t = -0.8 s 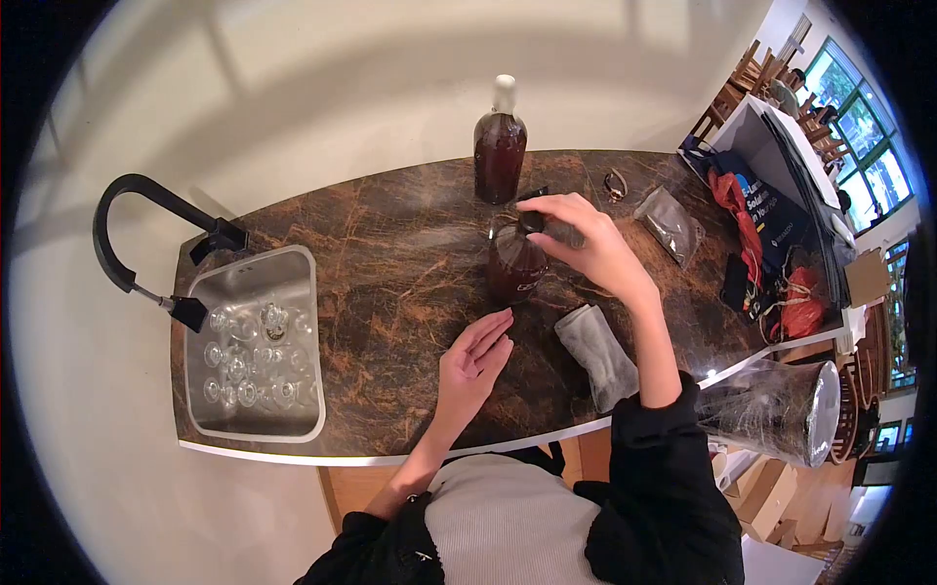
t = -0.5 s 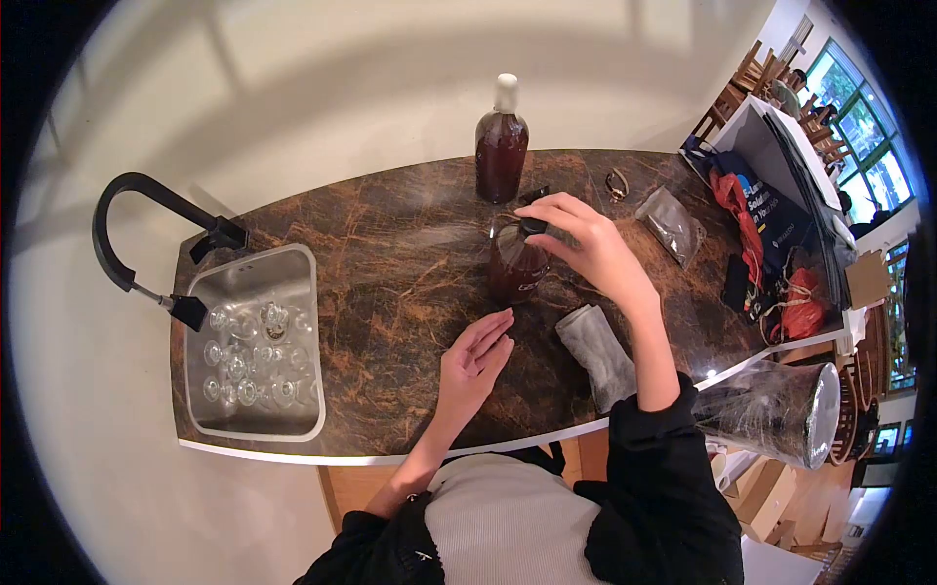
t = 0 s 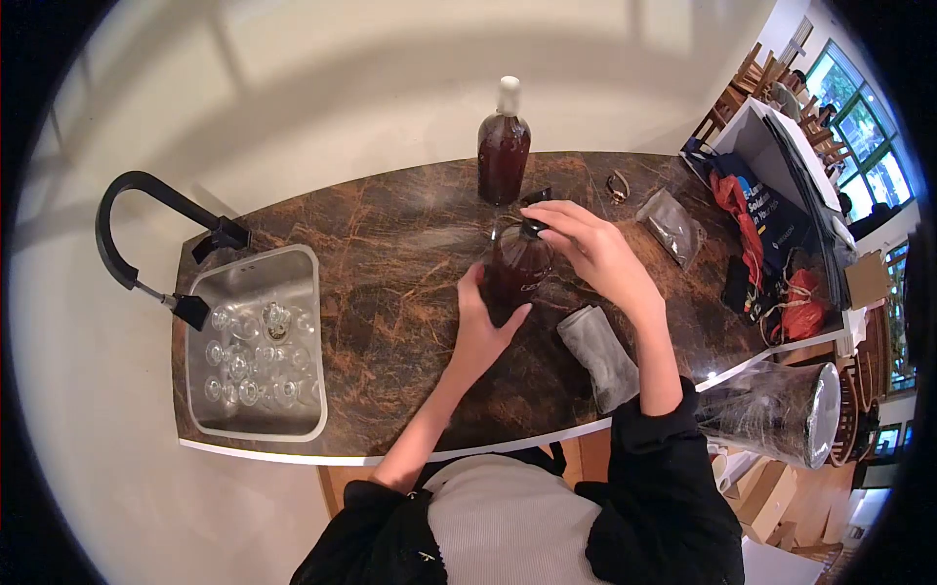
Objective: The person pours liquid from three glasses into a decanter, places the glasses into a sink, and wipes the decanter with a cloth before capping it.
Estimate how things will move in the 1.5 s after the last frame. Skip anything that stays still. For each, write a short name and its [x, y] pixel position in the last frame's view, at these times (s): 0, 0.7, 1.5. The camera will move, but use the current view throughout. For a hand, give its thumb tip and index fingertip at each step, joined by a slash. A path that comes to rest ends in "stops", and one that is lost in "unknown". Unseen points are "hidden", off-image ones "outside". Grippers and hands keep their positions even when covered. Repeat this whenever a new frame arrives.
left hand: [524, 305]/[481, 261] [541, 289]/[500, 241] [540, 287]/[500, 241]

